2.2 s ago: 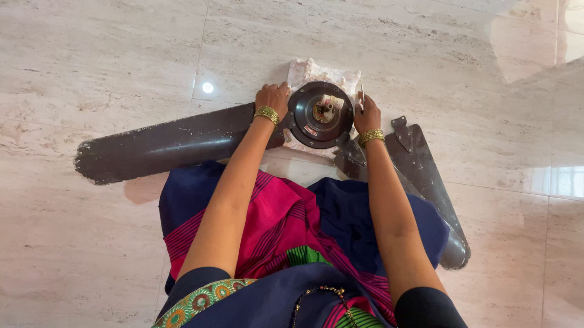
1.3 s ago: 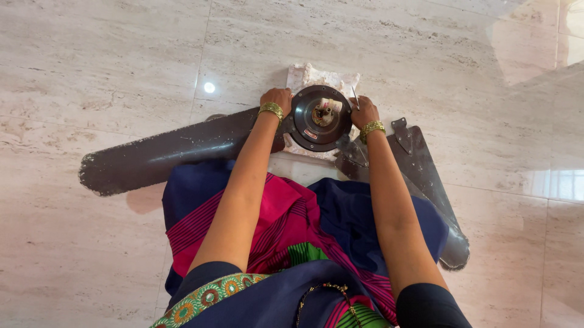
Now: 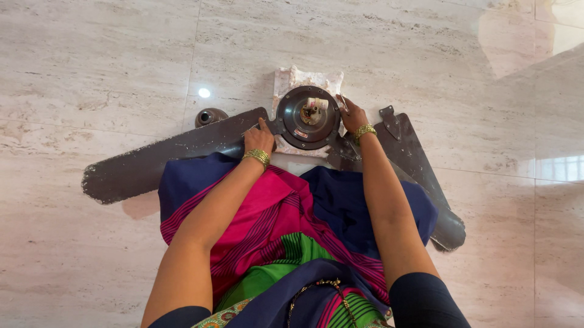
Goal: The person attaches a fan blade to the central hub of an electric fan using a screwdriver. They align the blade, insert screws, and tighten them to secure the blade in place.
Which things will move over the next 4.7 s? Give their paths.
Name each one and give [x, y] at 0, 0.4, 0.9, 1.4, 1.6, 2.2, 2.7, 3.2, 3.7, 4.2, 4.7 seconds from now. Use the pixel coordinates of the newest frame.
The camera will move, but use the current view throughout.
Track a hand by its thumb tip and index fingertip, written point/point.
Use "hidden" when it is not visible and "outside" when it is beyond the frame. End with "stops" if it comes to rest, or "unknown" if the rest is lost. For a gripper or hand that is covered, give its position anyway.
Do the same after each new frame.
dark brown fan blade: [417, 167] [425, 174] [422, 177] [432, 175] [433, 173] [431, 170] [420, 121] [339, 84] [304, 54] [326, 60] [353, 62]
small black-handled screwdriver: [345, 106] [397, 105] [388, 112] [381, 111] [385, 109] [375, 108] [363, 100] [336, 125] [303, 156] [348, 114] [358, 117]
left hand: [264, 136]/[259, 118] [270, 155]/[256, 119] [284, 134]/[274, 131] [290, 146]/[281, 146] [288, 146]/[280, 148] [292, 138]/[286, 135] [294, 130]/[292, 133] [286, 103]/[303, 128] [293, 120]/[292, 119] [298, 127]/[295, 123] [303, 135]/[298, 141]
right hand: [341, 109]/[338, 95] [384, 113]/[401, 106] [376, 127]/[390, 120] [370, 127]/[387, 114] [372, 124]/[389, 111] [371, 124]/[380, 115] [368, 106]/[370, 93] [314, 133]/[303, 120] [297, 154]/[291, 130] [329, 113]/[339, 97] [341, 109]/[345, 98]

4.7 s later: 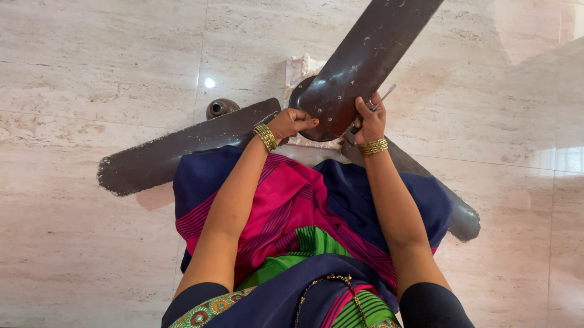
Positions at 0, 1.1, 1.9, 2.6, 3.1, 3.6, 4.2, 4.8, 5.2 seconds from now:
dark brown fan blade: [372, 47] [381, 31] [369, 4] [343, 3] [340, 4] [340, 6] [337, 8] [345, 10] [344, 13]
small black-handled screwdriver: [375, 106] [378, 89] [379, 52] [368, 43] [365, 45] [365, 45] [378, 82] [395, 98] [379, 98]
left hand: [316, 123]/[311, 129] [309, 108]/[310, 107] [310, 80]/[307, 79] [326, 73]/[332, 64] [325, 72]/[329, 61] [324, 72]/[328, 62] [318, 71]/[323, 61] [328, 52]/[325, 59] [362, 56]/[371, 71]
right hand: [357, 97]/[362, 86] [357, 81]/[374, 65] [363, 47]/[372, 34] [352, 42]/[358, 28] [349, 45]/[354, 35] [345, 51]/[354, 42] [373, 86]/[375, 86] [381, 94]/[375, 92] [365, 99]/[353, 88]

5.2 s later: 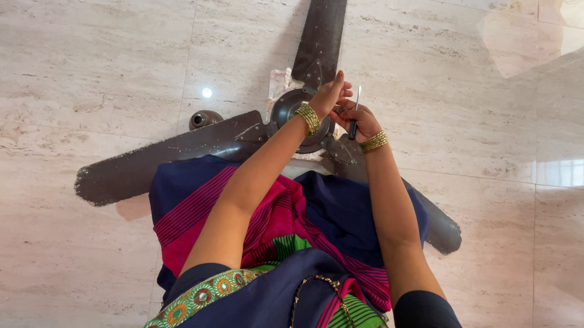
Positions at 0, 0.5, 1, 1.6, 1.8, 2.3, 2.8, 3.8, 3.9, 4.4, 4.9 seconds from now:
dark brown fan blade: [322, 31] [322, 31] [322, 32] [321, 35] [320, 36] [317, 38] [317, 39] [317, 42] stops
small black-handled screwdriver: [356, 111] [363, 114] [359, 108] [348, 105] [345, 102] [333, 93] [320, 93] [316, 96] stops
left hand: [339, 72]/[350, 87] [287, 68]/[286, 71] [298, 66]/[288, 63] [301, 55]/[293, 61] [299, 55]/[292, 64] [298, 52]/[292, 58] [298, 55]/[293, 60] stops
right hand: [343, 112]/[332, 102] [349, 111]/[343, 109] [339, 107]/[338, 107] [330, 104]/[332, 104] [326, 101]/[328, 101] [318, 97]/[319, 93] [317, 97]/[316, 94] [318, 98]/[318, 95] [317, 97]/[320, 96] [320, 100]/[316, 94] [319, 100]/[315, 93]

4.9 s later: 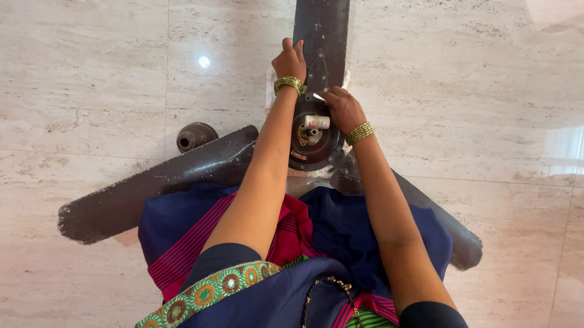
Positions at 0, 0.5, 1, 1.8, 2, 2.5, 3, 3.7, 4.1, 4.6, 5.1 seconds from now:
small black-handled screwdriver: [323, 99] [326, 96] [321, 100] [323, 102] [323, 99] [321, 100] [327, 96] [327, 97] [326, 99] [383, 85] [347, 99]
right hand: [325, 102]/[321, 93] [328, 99]/[323, 93] [326, 103]/[321, 98] [327, 102]/[321, 96] [325, 102]/[322, 96] [327, 101]/[322, 96] [327, 99]/[326, 96] [329, 99]/[327, 95] [330, 100]/[325, 95] [370, 84]/[371, 87] [356, 112]/[339, 103]

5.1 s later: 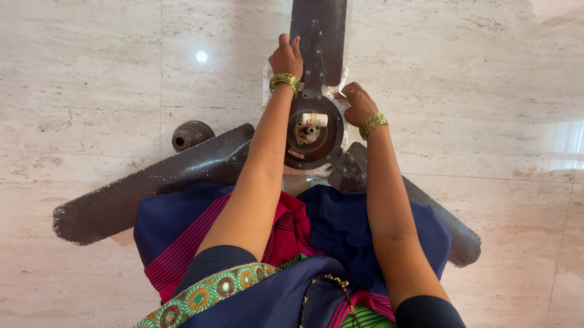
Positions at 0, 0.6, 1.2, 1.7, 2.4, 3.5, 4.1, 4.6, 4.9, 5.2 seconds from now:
small black-handled screwdriver: [344, 95] [342, 95] [341, 86] [337, 81] [341, 87] [343, 88] [344, 80] [352, 74] [343, 77] [359, 75]
right hand: [354, 108]/[336, 99] [353, 105]/[339, 99] [341, 97]/[338, 98] [340, 93]/[346, 94] [341, 96]/[341, 96] [344, 99]/[339, 97] [345, 94]/[347, 82] [338, 88]/[343, 74] [330, 83]/[332, 76] [346, 82]/[347, 81]

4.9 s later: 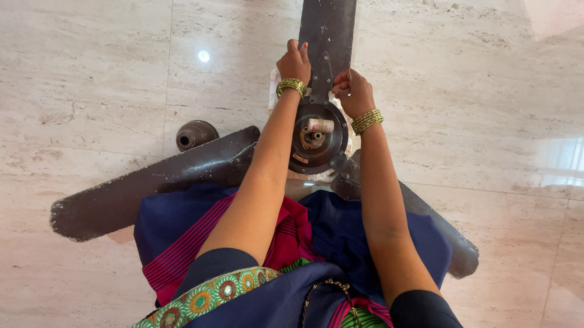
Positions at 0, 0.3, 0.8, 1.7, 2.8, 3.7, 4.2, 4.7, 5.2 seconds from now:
small black-handled screwdriver: [349, 85] [364, 83] [369, 85] [343, 92] [334, 100] [333, 99] [334, 99] [330, 97] [371, 82]
right hand: [337, 89]/[339, 83] [352, 89]/[353, 89] [356, 90]/[358, 91] [331, 100]/[332, 96] [332, 105]/[327, 99] [332, 104]/[326, 97] [333, 104]/[326, 98] [334, 100]/[331, 103] [362, 88]/[362, 87]

